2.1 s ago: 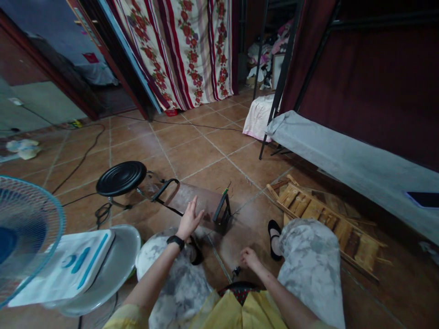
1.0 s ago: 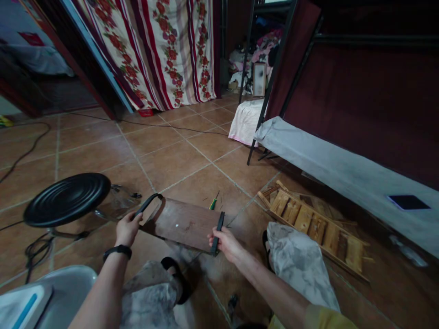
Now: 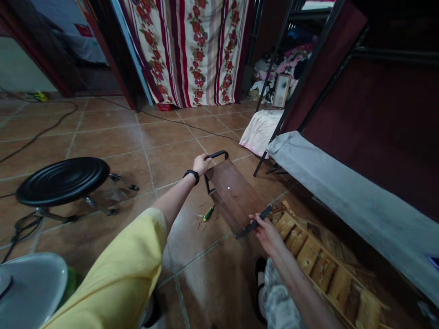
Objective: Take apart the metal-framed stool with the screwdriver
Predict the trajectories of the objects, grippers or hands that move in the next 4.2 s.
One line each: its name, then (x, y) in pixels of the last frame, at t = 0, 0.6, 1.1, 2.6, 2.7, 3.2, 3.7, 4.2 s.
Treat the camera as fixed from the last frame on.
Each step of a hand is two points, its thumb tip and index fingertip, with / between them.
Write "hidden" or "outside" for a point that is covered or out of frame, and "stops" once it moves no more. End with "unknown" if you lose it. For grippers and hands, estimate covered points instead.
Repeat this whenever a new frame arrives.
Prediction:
brown wooden stool with black metal frame: (234, 194) (238, 188) (240, 188) (245, 191) (245, 191) (243, 189) stops
left hand: (212, 159)/(212, 158) (221, 160)/(222, 160) (223, 162)/(223, 160) (222, 168)/(223, 166) (222, 167)/(222, 165) (221, 166)/(218, 161) (220, 169)/(219, 167) (219, 171)/(218, 168)
right hand: (257, 217)/(258, 216) (257, 203)/(259, 203) (260, 203)/(260, 205) (267, 206)/(266, 207) (267, 205)/(267, 207) (265, 205)/(265, 207) stops

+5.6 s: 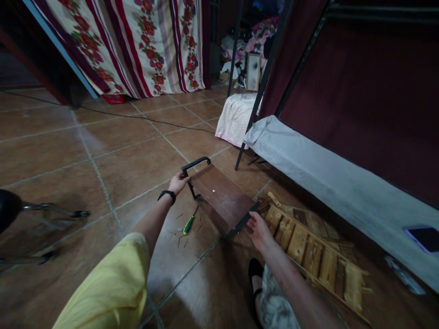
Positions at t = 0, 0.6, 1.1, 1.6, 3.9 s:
right hand: (251, 213)/(249, 215) (259, 217)/(252, 218) (237, 233)/(238, 232) (240, 234)/(238, 237) (238, 236)/(237, 238)

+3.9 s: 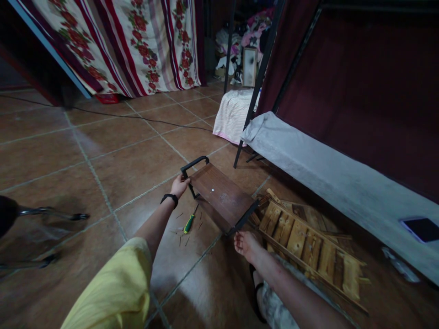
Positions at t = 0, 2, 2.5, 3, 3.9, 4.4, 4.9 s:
left hand: (190, 181)/(188, 175) (192, 181)/(188, 176) (192, 181)/(189, 176) (192, 181)/(189, 176) (191, 182)/(177, 175) (190, 250)/(187, 245) (235, 226)/(229, 205)
right hand: (238, 233)/(237, 236) (257, 205)/(257, 206) unknown

